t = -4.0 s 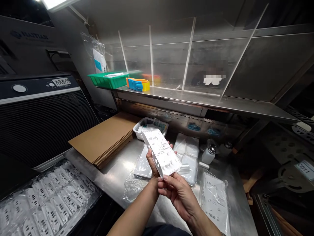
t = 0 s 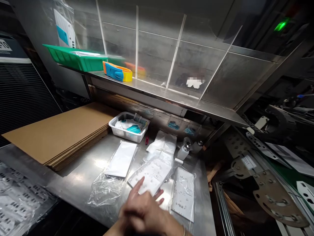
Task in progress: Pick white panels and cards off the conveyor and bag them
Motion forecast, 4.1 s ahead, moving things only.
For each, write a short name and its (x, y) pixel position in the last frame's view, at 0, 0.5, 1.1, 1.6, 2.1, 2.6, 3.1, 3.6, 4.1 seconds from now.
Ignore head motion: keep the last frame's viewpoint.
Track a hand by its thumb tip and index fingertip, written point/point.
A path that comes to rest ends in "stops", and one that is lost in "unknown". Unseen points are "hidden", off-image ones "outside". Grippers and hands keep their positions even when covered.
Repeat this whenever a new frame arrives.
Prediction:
white plastic panel: (151, 176) (184, 188) (186, 190) stops
white plastic panel: hidden outside outside (269, 169) (162, 181) (159, 175) (164, 174) (169, 174) (158, 179)
clear plastic bag: (150, 178) (183, 197) (185, 203) stops
left hand: (146, 187)/(147, 179) outside (178, 210)/(182, 208) (156, 161)/(162, 162) (153, 162)/(169, 170) (148, 158)/(165, 165) (164, 182)/(162, 163) (172, 198)/(167, 170) (154, 176)/(153, 166)
right hand: (126, 214)/(121, 219) (191, 180)/(190, 177) outside (312, 204)/(313, 202) (187, 153)/(182, 151) (173, 177)/(169, 184) (172, 177)/(165, 175) unknown

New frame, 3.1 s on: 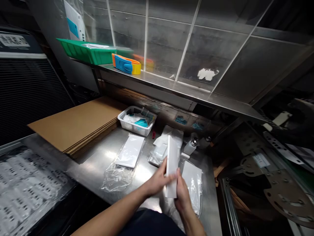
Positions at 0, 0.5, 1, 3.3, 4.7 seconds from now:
white plastic panel: (172, 167) (177, 167) (166, 171) (149, 151) (148, 177)
left hand: (173, 174)/(170, 157) (181, 190)/(175, 164) (162, 168)/(160, 159) (135, 137)/(151, 144) (149, 165)/(155, 172)

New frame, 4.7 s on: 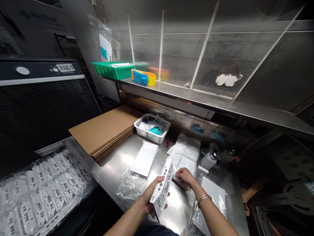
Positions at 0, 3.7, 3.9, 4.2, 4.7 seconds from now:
white plastic panel: (162, 188) (146, 159) stops
white plastic panel: hidden (187, 186) (184, 184) (180, 178) (182, 179)
clear plastic bag: (181, 170) (140, 172) stops
left hand: (163, 175)/(170, 183) (177, 164)/(192, 170) (174, 163)/(188, 168) (170, 160)/(186, 166) (171, 163)/(186, 167)
right hand: (175, 169)/(175, 171) (198, 182)/(195, 163) (211, 159)/(209, 152) (204, 174)/(198, 170) (199, 174)/(195, 177)

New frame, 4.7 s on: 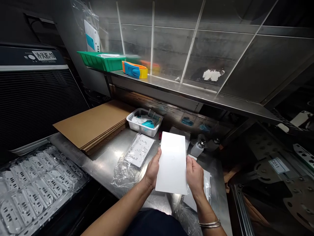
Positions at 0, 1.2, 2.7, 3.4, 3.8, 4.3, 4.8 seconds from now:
white plastic panel: (172, 163) (184, 166) (173, 171) (172, 182) (172, 164) (155, 148) (149, 147)
left hand: (162, 149)/(176, 153) (179, 171)/(180, 161) (164, 165)/(163, 157) (179, 184)/(170, 155) (173, 183)/(166, 148) (144, 135)/(157, 140) (137, 139)/(149, 137)
right hand: (187, 157)/(184, 161) (193, 171)/(183, 169) (173, 183)/(174, 179) (174, 165)/(177, 160) (180, 166)/(184, 175) unknown

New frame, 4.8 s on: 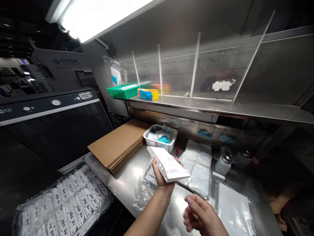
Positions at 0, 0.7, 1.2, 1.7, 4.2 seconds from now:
white plastic panel: (168, 165) (162, 165) (168, 196) (187, 189) (143, 170)
clear plastic bag: hidden hidden (194, 173) hidden (140, 179)
brown cardboard sheet: (120, 141) (120, 141) (120, 141) (120, 141) (102, 146)
left hand: (156, 157)/(167, 154) (156, 161)/(166, 158) (165, 187)/(171, 190) (186, 182)/(192, 189) (108, 170)/(112, 168)
right hand: (187, 199)/(186, 209) (189, 191)/(184, 186) (188, 181)/(190, 184) unknown

